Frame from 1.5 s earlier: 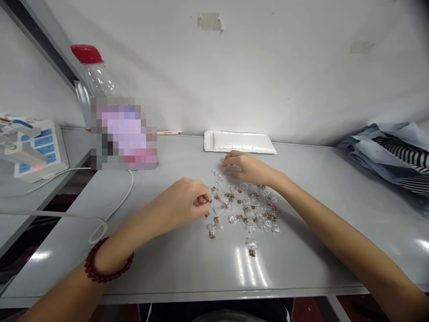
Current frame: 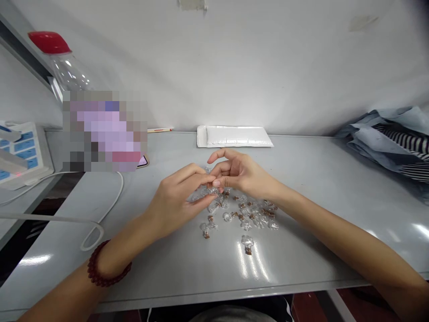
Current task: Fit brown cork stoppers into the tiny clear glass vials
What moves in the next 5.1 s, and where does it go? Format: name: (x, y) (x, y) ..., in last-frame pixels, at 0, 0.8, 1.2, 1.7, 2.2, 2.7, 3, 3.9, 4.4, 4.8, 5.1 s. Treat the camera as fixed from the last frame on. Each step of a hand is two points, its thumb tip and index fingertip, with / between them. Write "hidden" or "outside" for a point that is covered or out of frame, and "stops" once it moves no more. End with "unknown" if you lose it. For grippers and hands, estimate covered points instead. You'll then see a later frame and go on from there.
tiny clear glass vial: hidden hidden (214, 173) (212, 178) (210, 178) (210, 177) (228, 168) hidden hidden hidden hidden
brown cork stopper: hidden (199, 207) (201, 185) (209, 177) (210, 175) (211, 172) (228, 165) hidden hidden hidden hidden
brown cork stopper: hidden hidden hidden hidden hidden (199, 207) (200, 203) (202, 185) (203, 175) (204, 175) (206, 176)
left hand: (212, 190)/(218, 186) (190, 206)/(192, 214) (201, 187)/(201, 190) (207, 179)/(210, 182) (213, 184)/(215, 169) (207, 186)/(206, 174) (196, 205)/(192, 218) (202, 188)/(203, 190) (205, 177)/(201, 175) (205, 175)/(204, 176) (211, 180)/(211, 165)
right hand: (212, 183)/(210, 165) (224, 173)/(219, 171) (219, 178)/(214, 180) (215, 181)/(206, 184) (211, 175)/(204, 177) (213, 174)/(212, 176) (229, 174)/(229, 175) (215, 173)/(213, 174) (209, 176)/(206, 178) (208, 177)/(205, 179) (207, 173)/(206, 172)

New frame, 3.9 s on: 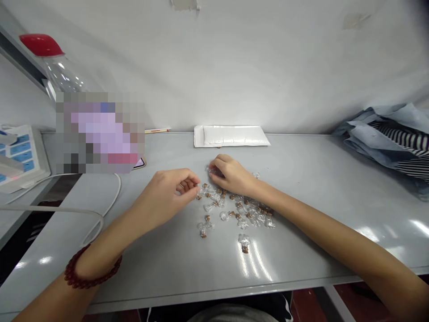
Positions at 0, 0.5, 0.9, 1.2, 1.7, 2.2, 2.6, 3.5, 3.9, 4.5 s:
tiny clear glass vial: (210, 170) (203, 174) (203, 175) (202, 172) (204, 177) hidden hidden hidden hidden hidden
brown cork stopper: (198, 184) (199, 174) (200, 174) (202, 176) (200, 179) (197, 179) (201, 180) (211, 189) (210, 188) (212, 191)
left hand: (198, 187)/(200, 189) (201, 177)/(197, 175) (201, 175)/(200, 176) (207, 179)/(207, 165) (202, 179)/(204, 181) (200, 178)/(199, 180) (201, 181)/(205, 181) (211, 195)/(210, 200) (210, 190)/(206, 200) (214, 193)/(211, 201)
right hand: (212, 172)/(211, 173) (205, 175)/(203, 178) (204, 177)/(201, 178) (203, 172)/(202, 171) (202, 173)/(205, 174) (219, 181)/(217, 182) (227, 202)/(224, 209) (208, 182)/(209, 187) (208, 178)/(209, 183) (207, 182)/(209, 187)

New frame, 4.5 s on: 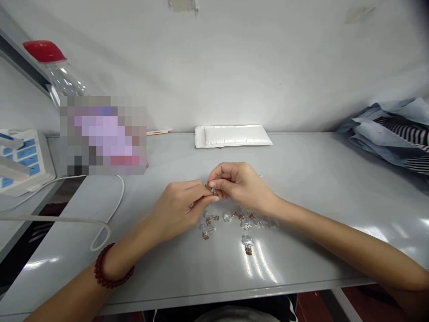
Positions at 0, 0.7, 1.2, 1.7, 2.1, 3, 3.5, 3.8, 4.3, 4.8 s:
tiny clear glass vial: (213, 190) (227, 173) hidden hidden hidden hidden hidden hidden hidden hidden
left hand: (216, 195)/(213, 202) (229, 251)/(227, 175) (263, 236)/(255, 190) (260, 213)/(245, 176) (252, 212)/(243, 170) (221, 150)/(216, 157) (203, 136)/(204, 137) (207, 136)/(210, 138) (198, 138)/(197, 133) (207, 161)/(202, 158)
right hand: (209, 183)/(211, 189) (225, 172)/(224, 177) unknown

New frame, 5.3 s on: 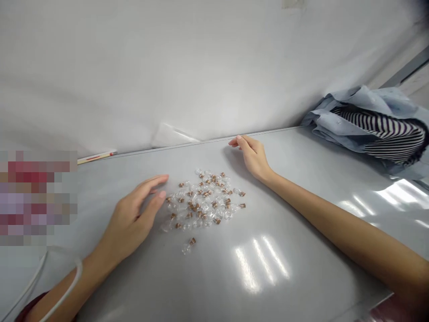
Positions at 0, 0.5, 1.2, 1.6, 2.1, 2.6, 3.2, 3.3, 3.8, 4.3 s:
tiny corked glass vial: hidden hidden hidden hidden (164, 226) (148, 217) (146, 221) (145, 235) (182, 259) (185, 255)
left hand: (162, 191)/(166, 181) (169, 194)/(176, 185) (171, 195)/(178, 186) (158, 199)/(169, 190) (164, 228)/(177, 212) (152, 215)/(152, 195) (149, 223)/(151, 226) (151, 229)/(153, 233) (177, 261)/(179, 267) (179, 261)/(181, 269)
right hand: (238, 136)/(232, 149) (225, 147)/(225, 160) (221, 152)/(226, 164) (224, 150)/(225, 162) (185, 239)/(177, 241) (188, 243)/(174, 243) (189, 241)/(177, 240) (189, 241)/(177, 239) (174, 297)/(169, 264) (182, 267)/(182, 262)

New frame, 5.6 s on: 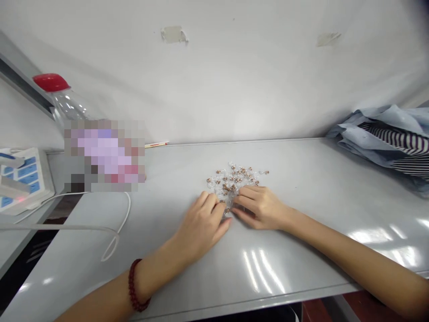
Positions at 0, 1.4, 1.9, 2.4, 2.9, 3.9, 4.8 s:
left hand: (227, 217)/(223, 215) (219, 211)/(223, 214) (214, 204)/(220, 207) (210, 201)/(216, 201) (228, 210)/(226, 213) (211, 205)/(212, 210) (214, 199)/(212, 200)
right hand: (235, 209)/(237, 210) (237, 321)/(231, 318) unknown

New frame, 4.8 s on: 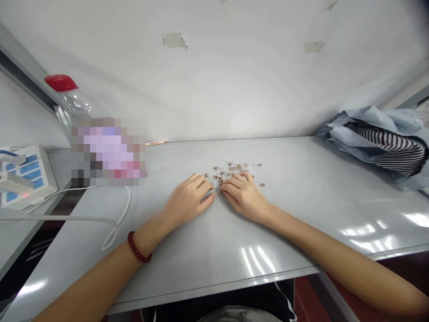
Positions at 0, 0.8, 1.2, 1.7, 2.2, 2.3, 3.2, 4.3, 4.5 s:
tiny corked glass vial: hidden hidden hidden hidden (246, 183) (249, 184) (234, 212) (227, 205) (222, 208)
left hand: (213, 192)/(210, 193) (219, 196)/(217, 200) (220, 198)/(218, 201) (206, 194)/(207, 196) (204, 189)/(198, 195) (203, 189)/(197, 196) (233, 213)/(225, 222) (223, 208)/(222, 211) (221, 211)/(218, 215)
right hand: (225, 189)/(220, 192) (227, 204)/(232, 200) (227, 201)/(226, 202) (228, 199)/(225, 201) (247, 184)/(244, 186) (249, 188)/(250, 191) (229, 216)/(236, 218) (235, 198)/(231, 198) (248, 185)/(240, 184)

